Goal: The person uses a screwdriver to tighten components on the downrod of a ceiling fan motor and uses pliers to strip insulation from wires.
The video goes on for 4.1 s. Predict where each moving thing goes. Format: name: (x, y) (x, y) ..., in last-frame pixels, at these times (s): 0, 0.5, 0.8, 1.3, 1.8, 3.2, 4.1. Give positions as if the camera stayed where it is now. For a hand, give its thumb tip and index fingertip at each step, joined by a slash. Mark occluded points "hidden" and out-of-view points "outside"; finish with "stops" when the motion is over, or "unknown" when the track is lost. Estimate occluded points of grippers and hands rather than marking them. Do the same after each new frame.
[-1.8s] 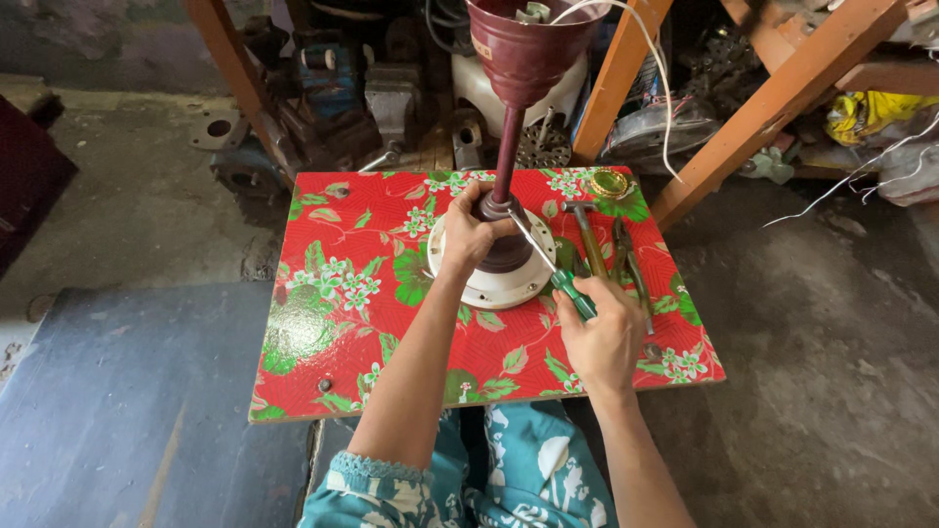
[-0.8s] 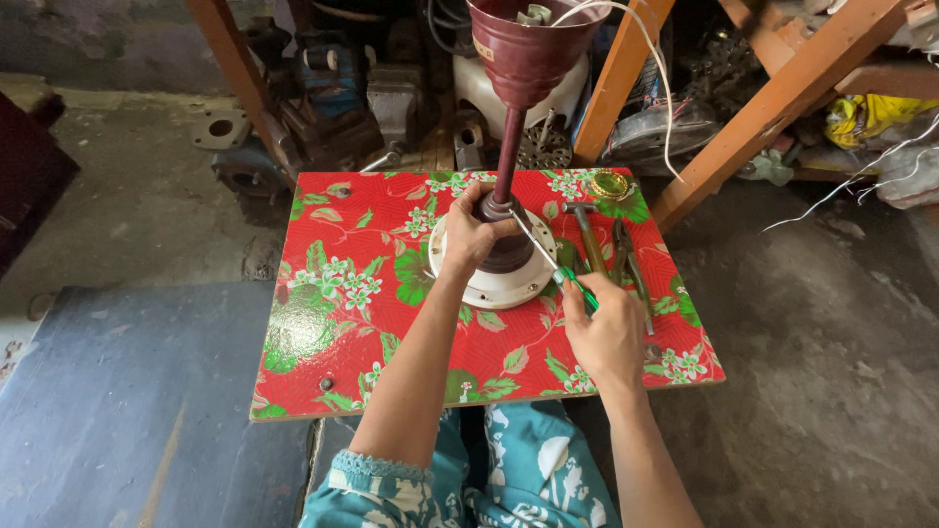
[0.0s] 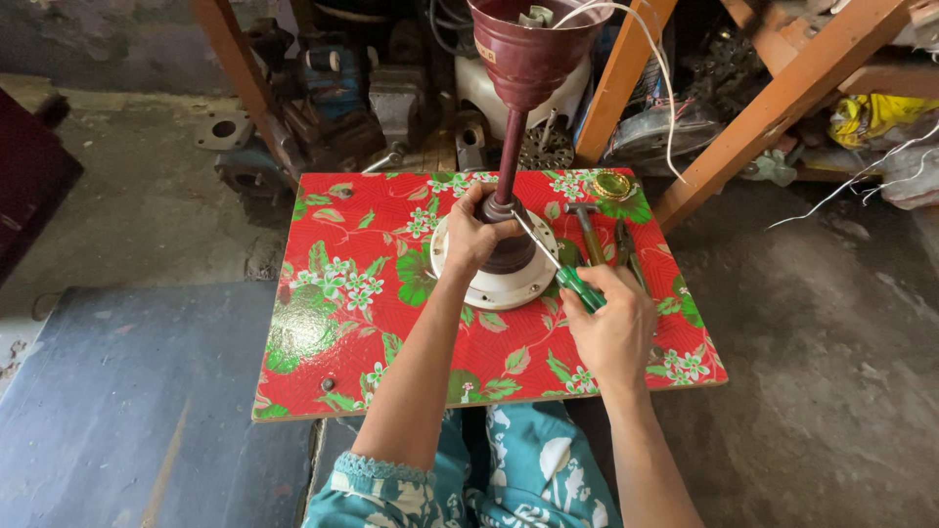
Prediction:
green-handled screwdriver: (563, 273) (563, 271) (562, 275) (563, 274) (564, 276) (528, 302) (493, 287)
right hand: (564, 288)/(583, 271) (568, 278)/(582, 270) (575, 274)/(587, 280) (562, 281)/(581, 283) (562, 284)/(577, 282) (532, 313)/(539, 296) (515, 232)/(526, 229)

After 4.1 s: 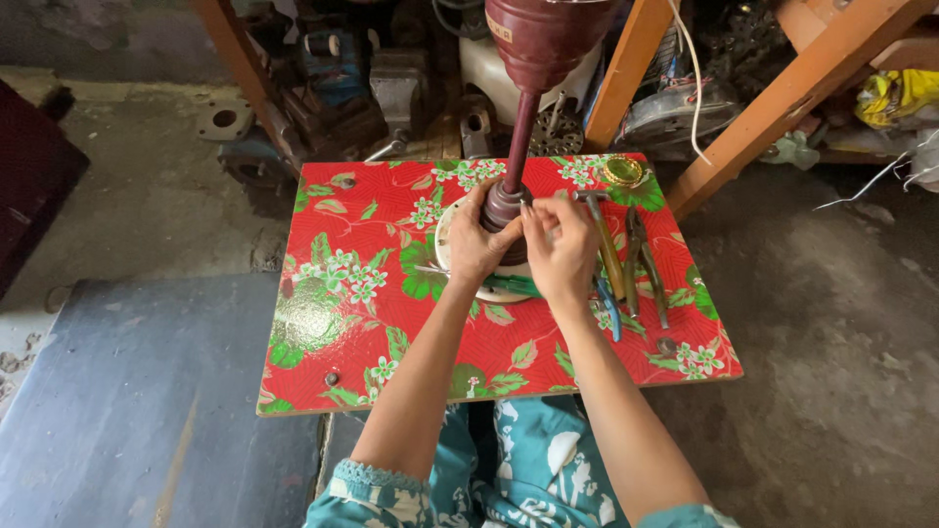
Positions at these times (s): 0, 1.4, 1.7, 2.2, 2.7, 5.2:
small metal screw: (524, 204) (534, 218) (530, 223) (466, 226) hidden hidden
left hand: (531, 218)/(501, 180) (518, 246)/(507, 211) (526, 228)/(523, 220) (482, 216)/(478, 218) (417, 247)/(407, 245) (495, 43)/(503, 26)
right hand: (524, 225)/(534, 221) (533, 220)/(528, 228) (529, 228)/(527, 236) (505, 258)/(513, 252) (500, 295)/(503, 280) (502, 255)/(514, 262)

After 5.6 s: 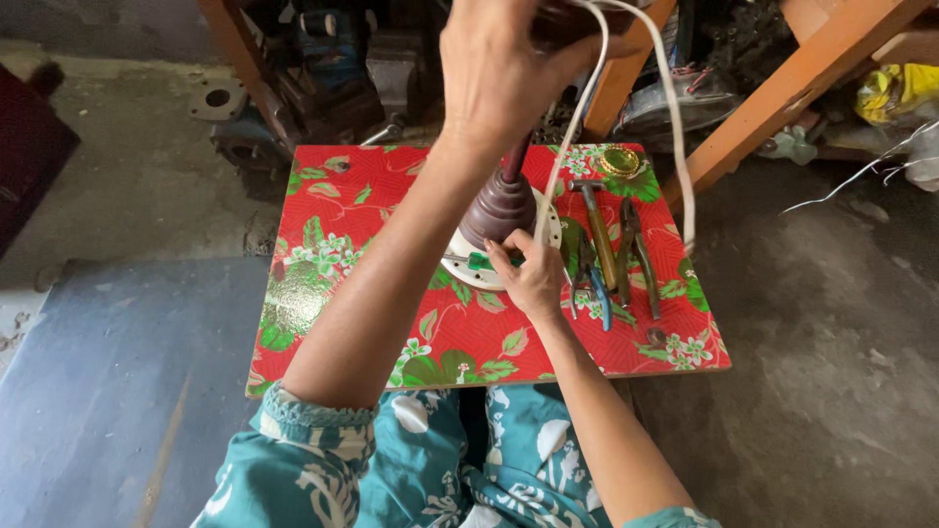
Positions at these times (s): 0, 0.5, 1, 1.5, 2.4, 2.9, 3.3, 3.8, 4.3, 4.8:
green-handled screwdriver: (474, 261) (477, 252) (470, 269) (538, 232) (571, 190) (569, 196) (570, 194) (574, 196) (565, 199) (565, 201)
left hand: (612, 45)/(570, 2) (505, 39)/outside (526, 112)/(536, 108) (524, 115)/(524, 92) (504, 71)/(519, 84) (501, 72)/(518, 87) (503, 74)/(522, 80) (525, 93)/(527, 98) (510, 97)/(519, 112) (518, 99)/(521, 110)
right hand: (493, 242)/(506, 253) (488, 244)/(500, 257) (491, 254)/(498, 265) (582, 239)/(594, 242) (598, 222)/(612, 221) (587, 224)/(607, 222) (591, 222)/(612, 221) (579, 225)/(601, 223) stops

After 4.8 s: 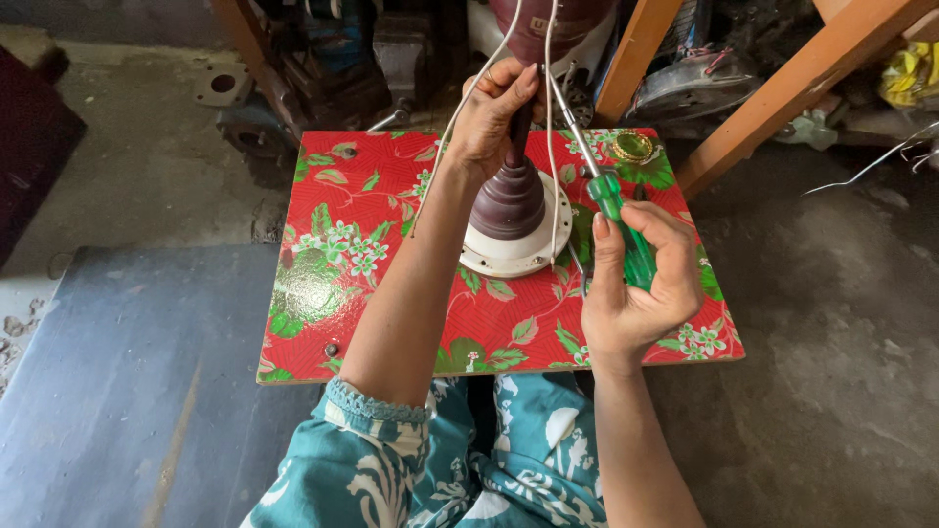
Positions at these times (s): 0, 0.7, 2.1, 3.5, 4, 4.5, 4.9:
green-handled screwdriver: (600, 182) (598, 181) (607, 164) (601, 173) (605, 172) (589, 188) (603, 194)
right hand: (601, 212)/(626, 213) (594, 209)/(619, 209) (609, 181)/(630, 170) (616, 174)/(616, 165) (619, 188)/(631, 168) (615, 206)/(611, 180) (633, 205)/(630, 187)

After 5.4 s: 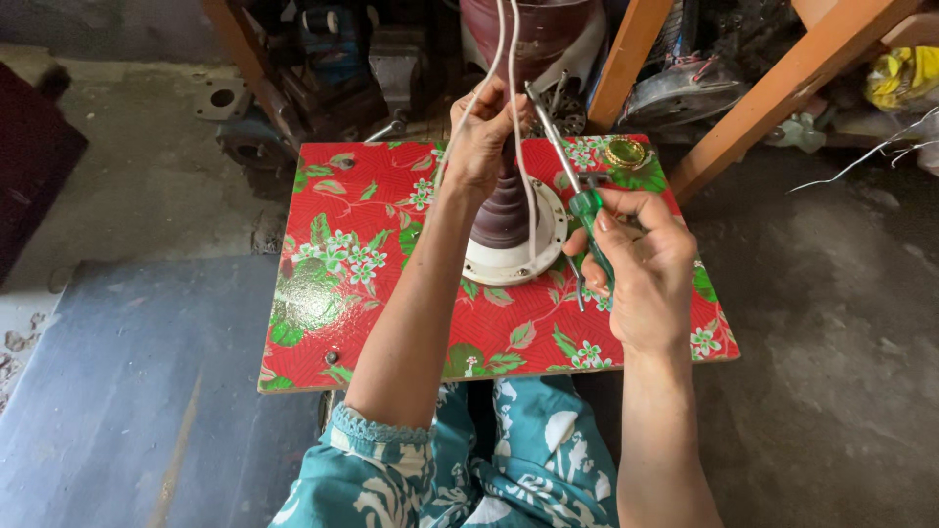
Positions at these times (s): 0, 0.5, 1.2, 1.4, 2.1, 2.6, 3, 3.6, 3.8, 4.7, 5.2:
green-handled screwdriver: (581, 198) (577, 200) (577, 197) (580, 196) (580, 182) (611, 184) (611, 192) (601, 199) (589, 203) (567, 197) (574, 195)
left hand: (525, 100)/(522, 94) (530, 104)/(525, 86) (538, 104)/(528, 84) (538, 103)/(529, 85) (518, 98)/(520, 93) (558, 81)/(555, 92) (550, 84)/(552, 84) (546, 82)/(541, 106) (536, 89)/(538, 91) (545, 105)/(540, 84) (546, 106)/(540, 82)
right hand: (598, 213)/(591, 203) (598, 216)/(590, 209) (595, 215)/(588, 207) (595, 213)/(587, 207) (609, 197)/(603, 188) (630, 199)/(621, 189) (630, 221)/(623, 191) (621, 229)/(619, 200) (615, 223)/(614, 197) (601, 217)/(581, 197) (604, 217)/(582, 209)

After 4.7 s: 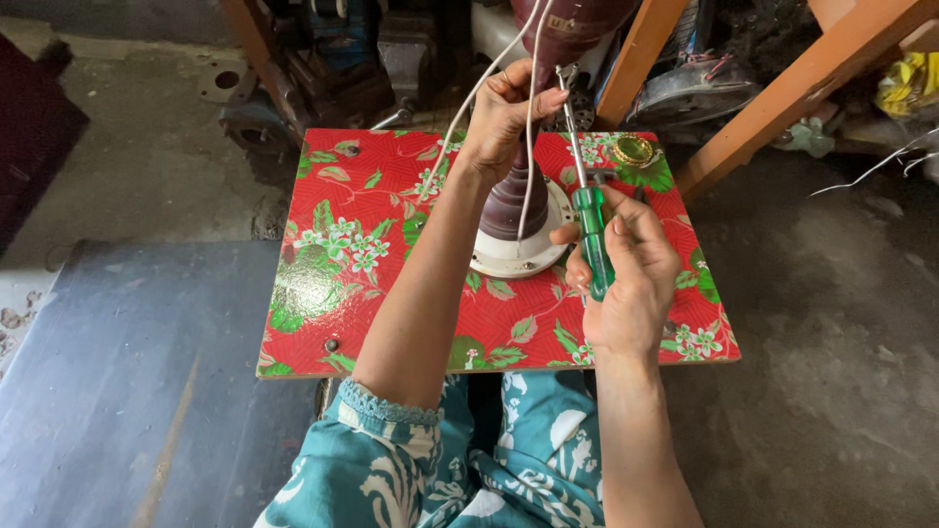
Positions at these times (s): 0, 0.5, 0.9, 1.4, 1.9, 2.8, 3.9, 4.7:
green-handled screwdriver: (585, 192) (594, 191) (593, 192) (599, 189) (597, 187) (614, 193) stops
right hand: (620, 213)/(599, 193) (623, 214)/(601, 204) (629, 217)/(609, 205) (626, 213)/(610, 202) (621, 208)/(607, 196) (614, 214)/(627, 184) (619, 216)/(609, 216) (617, 211)/(615, 196)

